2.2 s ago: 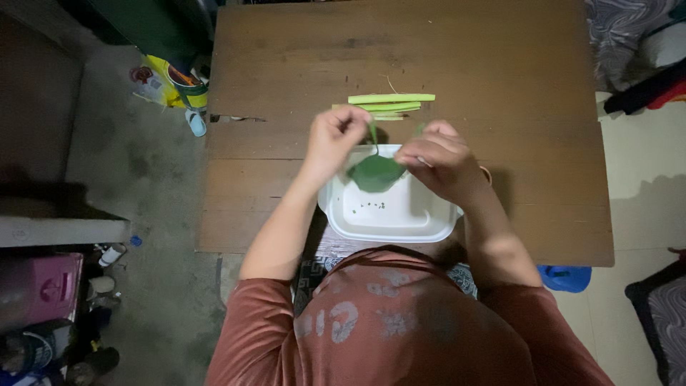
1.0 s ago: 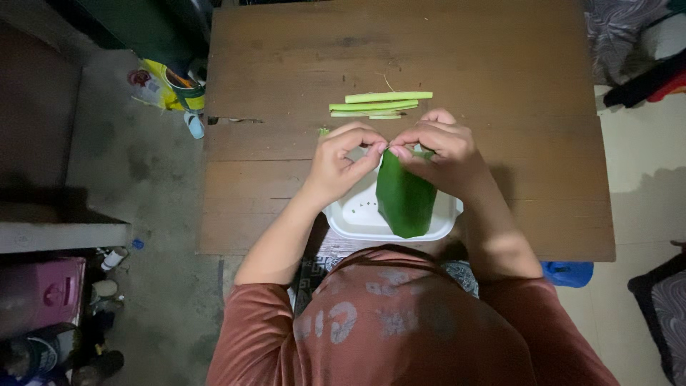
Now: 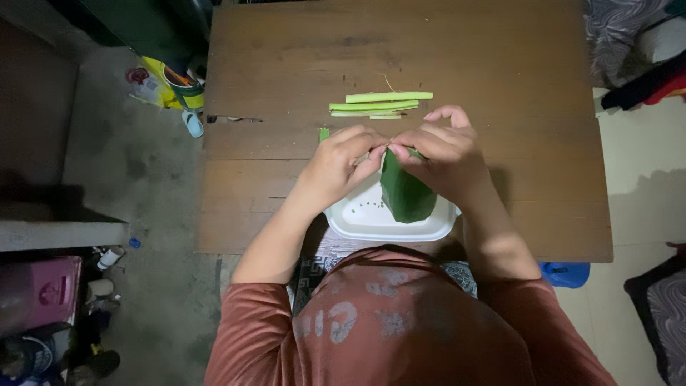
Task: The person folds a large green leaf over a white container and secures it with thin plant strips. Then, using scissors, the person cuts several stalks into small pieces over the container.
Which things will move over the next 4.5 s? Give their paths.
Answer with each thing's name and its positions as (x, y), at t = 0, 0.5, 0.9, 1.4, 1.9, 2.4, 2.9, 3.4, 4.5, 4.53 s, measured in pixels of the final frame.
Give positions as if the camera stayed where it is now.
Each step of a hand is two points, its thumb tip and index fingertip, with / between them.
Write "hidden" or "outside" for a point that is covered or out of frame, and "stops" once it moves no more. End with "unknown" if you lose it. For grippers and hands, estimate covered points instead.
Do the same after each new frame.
large green leaf: (407, 188) (399, 188) (391, 181) (453, 182) (428, 204) (413, 199) (406, 194) (406, 192) (434, 156) (439, 155)
thin green leaf strip: hidden hidden hidden (283, 96) (360, 136) hidden hidden hidden (307, 120) (302, 121)
left hand: (384, 157)/(386, 143) (386, 155)/(385, 146) (376, 144)/(379, 140) (242, 69)/(249, 70) (352, 128)/(355, 126) (380, 148)/(383, 140) (376, 150)/(383, 142) (378, 152)/(384, 146) (262, 90)/(270, 94) (249, 89)/(259, 95)
right hand: (391, 146)/(399, 146) (394, 148)/(399, 147) (388, 150)/(397, 148) (493, 149)/(492, 156) (401, 165)/(400, 145) (393, 151)/(397, 143) (391, 150)/(398, 143) (391, 151)/(398, 146) (507, 104)/(511, 108) (515, 103)/(519, 106)

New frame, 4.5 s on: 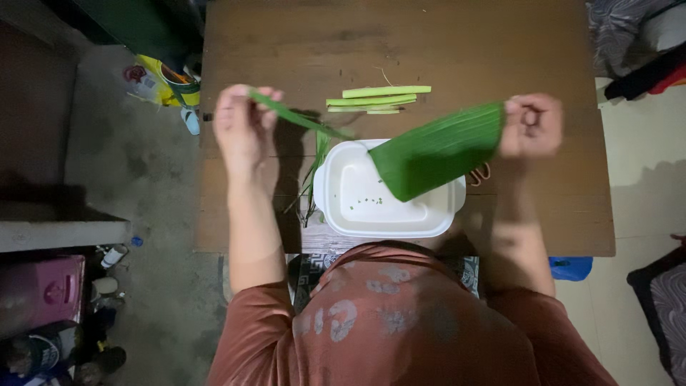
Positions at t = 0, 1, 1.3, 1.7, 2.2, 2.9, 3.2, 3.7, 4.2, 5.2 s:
large green leaf: (437, 150) (429, 54) (436, 57) stops
thin green leaf strip: (297, 118) (271, 169) (289, 165) (316, 170) (318, 164) (321, 155) stops
short pale green stalk: (382, 112) (382, 112) (382, 112) (382, 112) (382, 112) (382, 112) (382, 112) (383, 113) (387, 116) (382, 174)
thin pale stalk with brown tip: (364, 108) (364, 108) (364, 108) (364, 108) (364, 108) (364, 108) (364, 108) (362, 111) (375, 122) (373, 123)
left hand: (243, 87)/(253, 92) (274, 108)/(279, 112) (314, 134)/(309, 128) (332, 127)/(322, 112) (334, 114)/(334, 101) (330, 112)/(331, 94) (328, 111)/(331, 98) (334, 115)/(335, 104) (351, 123)/(348, 106) (367, 182)/(369, 175)
right hand: (514, 96)/(519, 98) (449, 59)/(475, 38) (391, 165)/(380, 138) (411, 159)/(399, 142) (400, 152)/(396, 133) (397, 109)/(399, 100) (393, 111)/(390, 100) (394, 112)/(398, 110) (401, 119)/(406, 114) (463, 162)/(465, 157)

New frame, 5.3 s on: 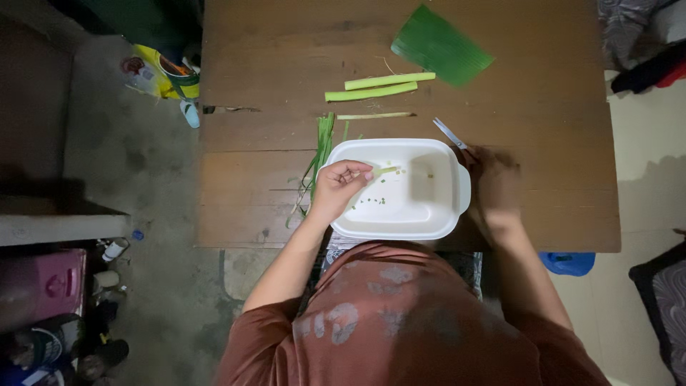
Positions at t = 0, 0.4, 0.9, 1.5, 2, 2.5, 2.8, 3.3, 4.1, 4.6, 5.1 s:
orange-handled scissors: (464, 148) (473, 147) (410, 162) (401, 198) (403, 204) stops
short pale green stalk: (384, 170) (381, 170) (380, 180) (373, 175) (375, 184) stops
left hand: (369, 178)/(370, 171) (368, 181)/(369, 173) (363, 191)/(364, 182) (362, 185)/(362, 179) (364, 194)/(365, 189) (365, 198)/(367, 194) (365, 196)/(367, 192) (366, 197)/(366, 190) (369, 195)/(370, 196) stops
right hand: (468, 158)/(469, 153) (488, 164)/(487, 146) (418, 183)/(414, 169) (393, 219)/(396, 214) (392, 217)/(397, 217) (388, 217)/(396, 222) (390, 218)/(398, 225) stops

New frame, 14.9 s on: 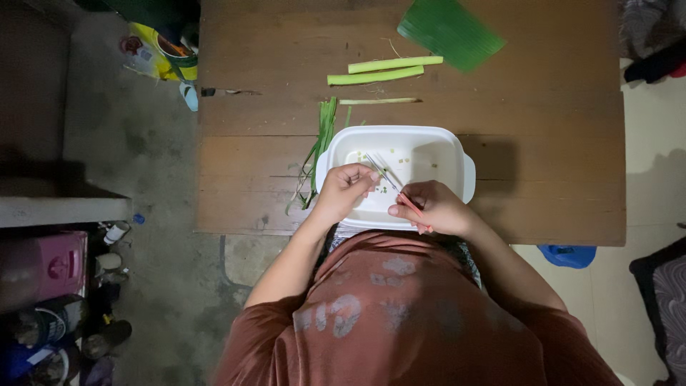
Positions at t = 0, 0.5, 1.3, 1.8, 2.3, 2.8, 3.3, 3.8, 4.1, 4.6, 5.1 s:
orange-handled scissors: (400, 193) (402, 193) (406, 187) (419, 178) (416, 180) (430, 179) (424, 187) stops
thin pale stalk with brown tip: (378, 101) (378, 101) (378, 101) (378, 101) (386, 100) (362, 108) (375, 165) (376, 173) (383, 171) (382, 174) (376, 167)
left hand: (375, 177)/(377, 181) (370, 173)/(374, 178) (374, 176)/(378, 179) (356, 118)/(353, 114) (363, 103)/(356, 100) (328, 136)/(332, 126) (334, 183)/(338, 178) (359, 187)/(355, 170) (369, 186)/(369, 174) (366, 186)/(367, 176) (360, 181)/(360, 169)
right hand: (391, 211)/(403, 213) (393, 210)/(402, 214) (394, 205)/(405, 209) (405, 196)/(420, 199) (403, 199)/(413, 199) (419, 200)/(423, 196) (413, 203)/(420, 207) (408, 204)/(421, 216) (413, 205)/(425, 212) stops

